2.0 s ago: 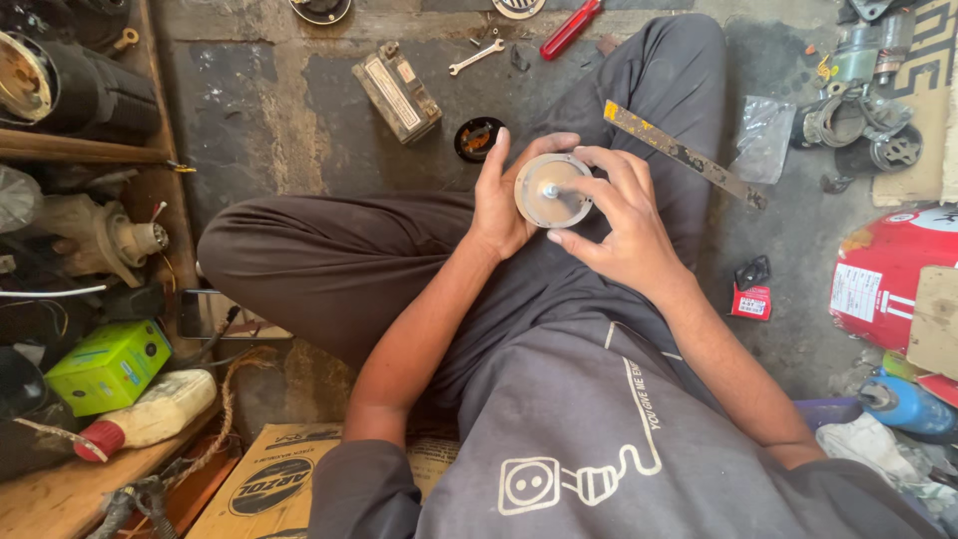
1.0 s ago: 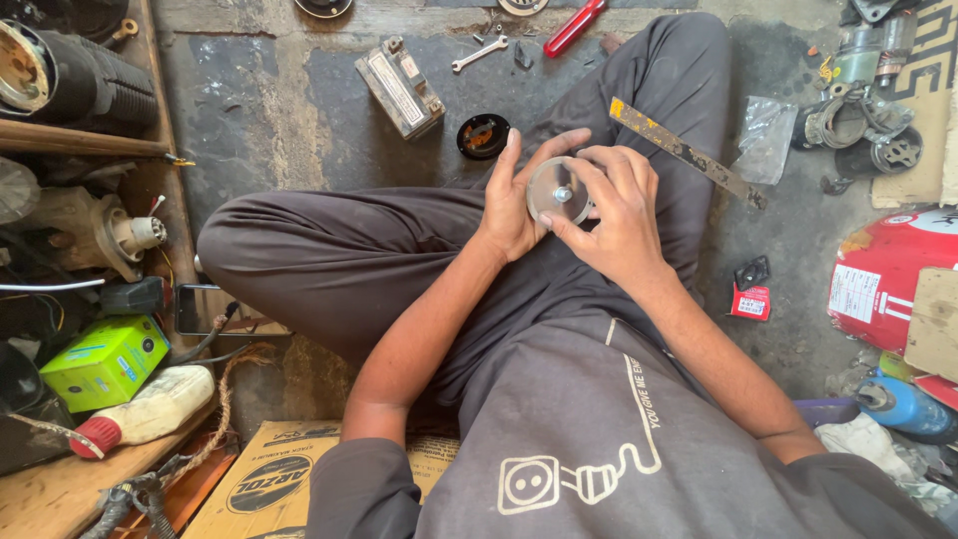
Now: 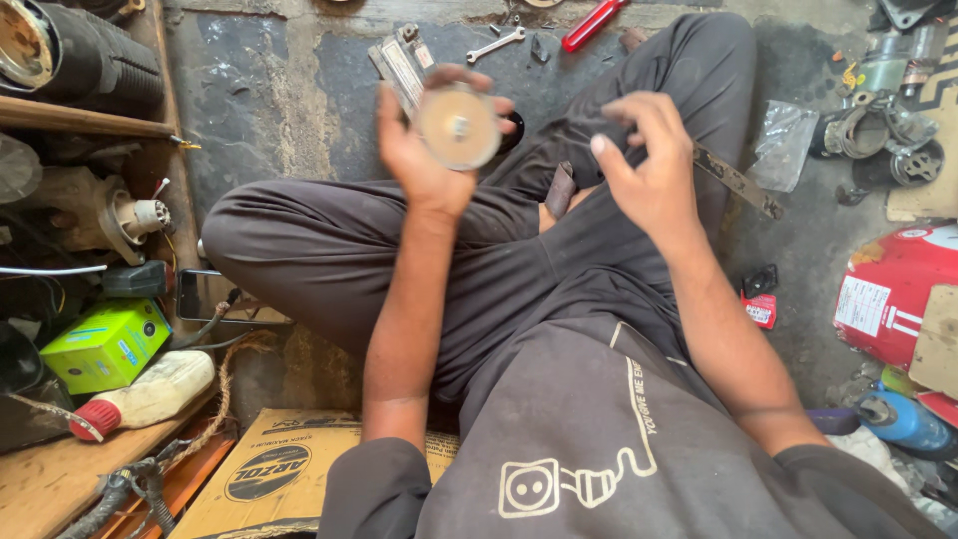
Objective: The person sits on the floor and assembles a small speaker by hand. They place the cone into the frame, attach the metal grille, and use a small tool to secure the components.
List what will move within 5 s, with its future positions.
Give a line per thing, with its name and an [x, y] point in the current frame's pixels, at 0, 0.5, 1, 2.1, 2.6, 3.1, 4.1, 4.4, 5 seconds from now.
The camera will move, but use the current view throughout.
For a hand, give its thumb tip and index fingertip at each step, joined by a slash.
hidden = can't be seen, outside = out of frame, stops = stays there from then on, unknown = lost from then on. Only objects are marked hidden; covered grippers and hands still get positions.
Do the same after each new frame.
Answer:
round metal diaphragm disc (speaker cone): [458, 129] [452, 129] [435, 121] [551, 105] [625, 122] [608, 133] [612, 106] [609, 109] [601, 110]
black speaker housing with orange coil: [510, 129] [510, 129] [510, 129] [503, 124] [505, 128] [560, 103] [580, 135] [579, 140] [590, 137]
round slotted chrome grille: [542, 2] outside outside outside stops
left hand: [381, 91]/[457, 74] [372, 91]/[452, 68] [358, 95]/[432, 69] [485, 102]/[498, 89] [489, 123]/[485, 97] [539, 124]/[538, 88] [579, 151]/[571, 99] [579, 151]/[571, 100] [574, 145]/[570, 100]
right hand: [600, 140]/[609, 107] [546, 11]/outside [526, 37]/outside [574, 141]/[566, 123] [645, 141]/[654, 131] [642, 140]/[635, 128] [643, 116]/[636, 113] [639, 120]/[637, 116] [610, 143]/[660, 66]

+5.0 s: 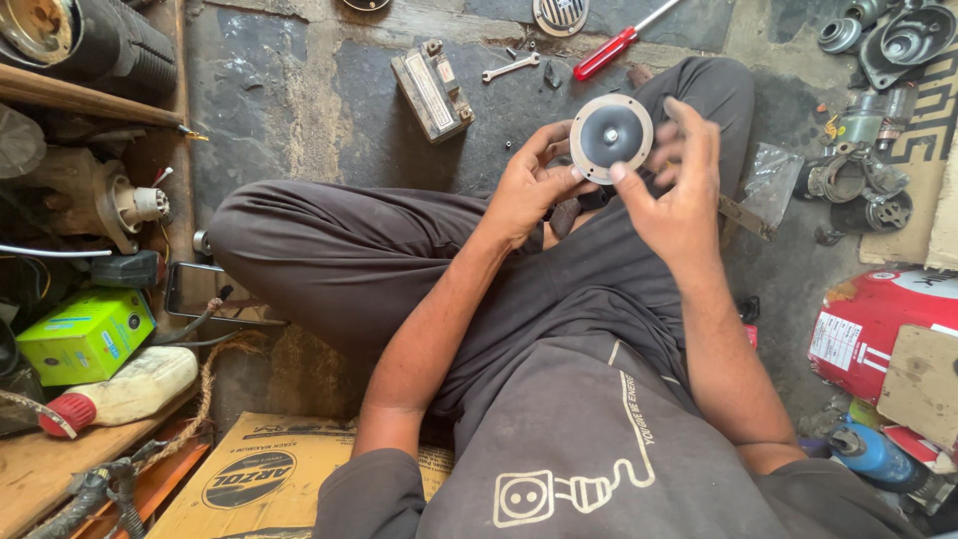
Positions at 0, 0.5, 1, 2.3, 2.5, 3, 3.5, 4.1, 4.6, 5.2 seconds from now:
round metal diaphragm disc (speaker cone): [611, 138] [618, 154] [636, 156] [630, 298] stops
black speaker housing with orange coil: [597, 162] [603, 169] [610, 163] [623, 187] [616, 191] [611, 189] stops
left hand: [580, 168]/[579, 126] [584, 179]/[587, 140] [581, 180]/[589, 144] [585, 164]/[619, 153] [574, 164]/[608, 156] [571, 157]/[612, 154] stops
right hand: [617, 169]/[670, 102] [601, 202]/[618, 115] [614, 201]/[638, 114] [591, 223]/[628, 151] [588, 228]/[622, 153] [586, 226]/[615, 152] [588, 228]/[625, 147] stops

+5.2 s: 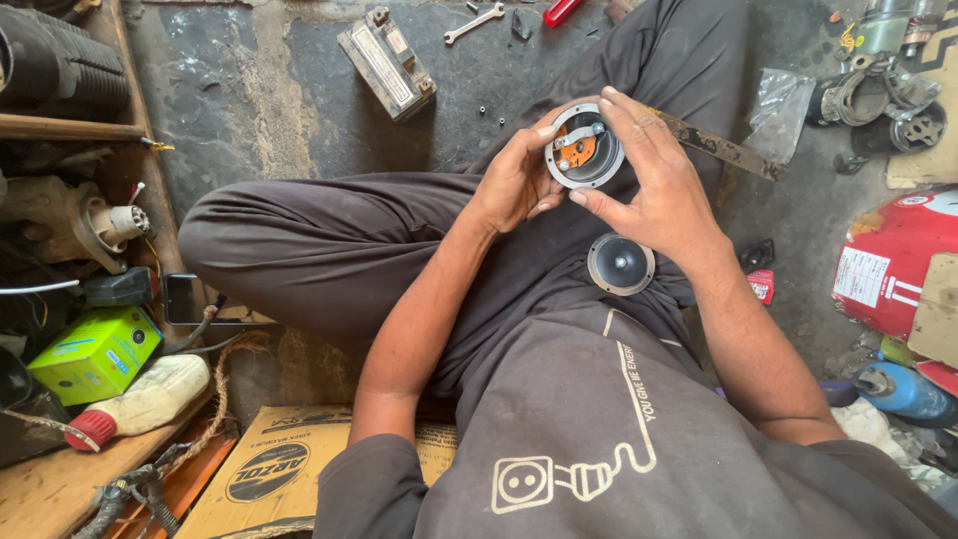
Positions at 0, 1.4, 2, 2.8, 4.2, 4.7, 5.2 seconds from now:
round metal diaphragm disc (speaker cone): [620, 262] [618, 261] [621, 153] [583, 146] stops
black speaker housing with orange coil: [584, 147] [567, 128] [573, 137] [570, 149] [570, 149] [569, 149] hidden
left hand: [548, 126]/[594, 102] [473, 87]/[578, 86] [486, 91]/[590, 93] [503, 94]/[598, 95] [499, 94]/[597, 94] [532, 105]/[596, 98] [567, 137]/[590, 107]
right hand: [575, 198]/[603, 103] [627, 271]/[627, 259] [630, 163]/[643, 155] [590, 154]/[604, 146] [588, 149]/[601, 144] stops

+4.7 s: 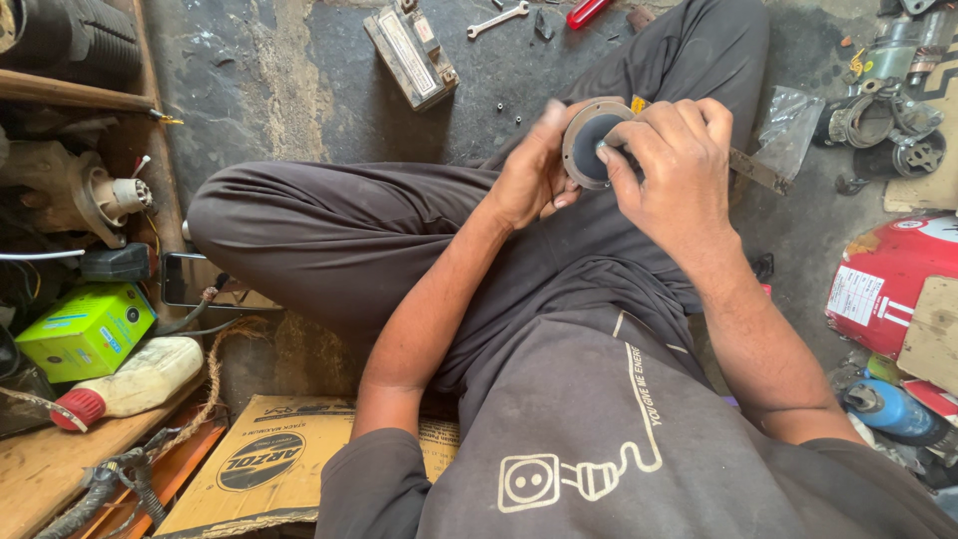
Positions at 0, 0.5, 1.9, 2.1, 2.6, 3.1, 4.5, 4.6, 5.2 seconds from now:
round metal diaphragm disc (speaker cone): [603, 145] [600, 146] [596, 158] [596, 159] [597, 167] [598, 166] [591, 165] [581, 154] [556, 138]
left hand: [555, 104]/[617, 103] [586, 139]/[610, 111] [564, 119]/[608, 118] [564, 121]/[607, 119] [565, 129]/[608, 126] [567, 126]/[611, 122] [591, 170]/[606, 133] [581, 162]/[597, 128] [556, 141]/[570, 106]
right hand: [604, 155]/[618, 149] [603, 158]/[616, 145] [587, 210]/[614, 109] [588, 211]/[613, 110] [588, 219]/[610, 119] [590, 218]/[613, 118] [614, 179]/[629, 113] [667, 121]/[675, 87] [789, 371]/[800, 379]

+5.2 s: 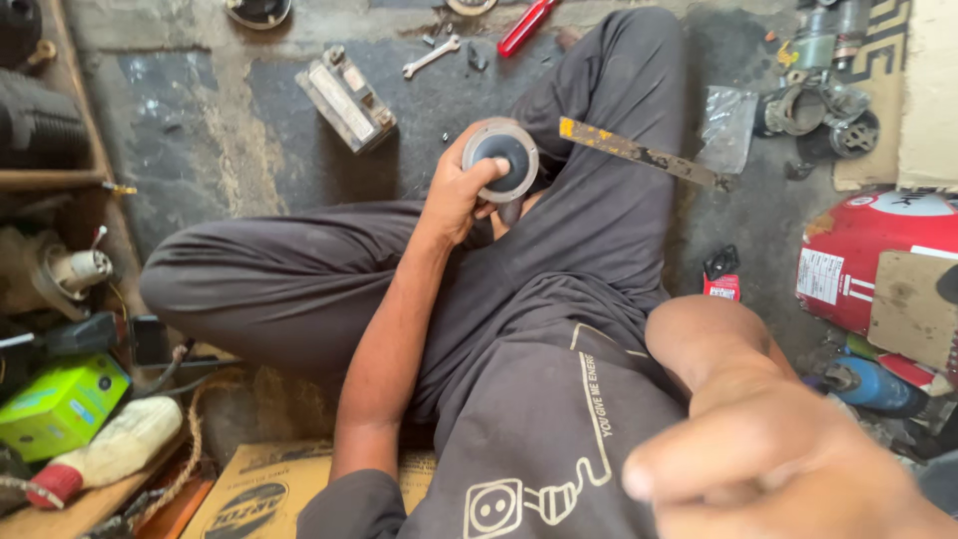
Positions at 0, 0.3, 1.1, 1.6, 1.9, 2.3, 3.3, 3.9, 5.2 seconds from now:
left hand: [500, 166]/[510, 130] [505, 163]/[512, 127] [489, 152]/[498, 116] [485, 151]/[495, 114] [478, 147]/[493, 114] [464, 134]/[493, 114] [459, 126]/[501, 122] [464, 124]/[505, 127] [469, 124]/[507, 124]
right hand: [696, 382]/[711, 387] [731, 240]/[752, 228] [491, 22]/outside [472, 26]/outside [474, 25]/outside [468, 29]/outside [470, 25]/outside [473, 35]/outside [480, 25]/outside

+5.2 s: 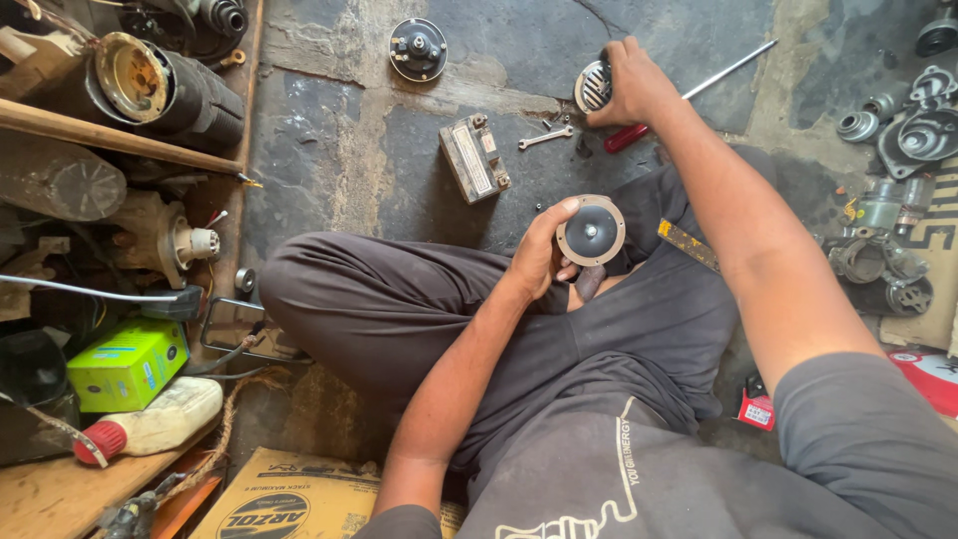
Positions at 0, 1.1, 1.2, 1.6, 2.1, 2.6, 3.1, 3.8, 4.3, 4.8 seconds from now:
round slotted chrome grille: [599, 87] [600, 227] [600, 227] [598, 229] [598, 233] [595, 227] [595, 224] [567, 206] [565, 198] [576, 212]
left hand: [568, 201]/[599, 209] [544, 178]/[602, 198] [546, 179]/[601, 197] [547, 180]/[604, 201] [561, 185]/[597, 218] [595, 234]/[594, 205] [594, 235]/[590, 198] [578, 224]/[568, 176] [571, 213]/[562, 163] [582, 228]/[578, 175]
right hand: [583, 119]/[605, 45] [613, 268]/[587, 185] [613, 270]/[586, 188] [613, 271]/[581, 191] [610, 276]/[579, 197] [615, 272]/[608, 186] [613, 262]/[626, 236] [604, 212]/[597, 193] [576, 241]/[601, 178] [615, 203]/[603, 195]

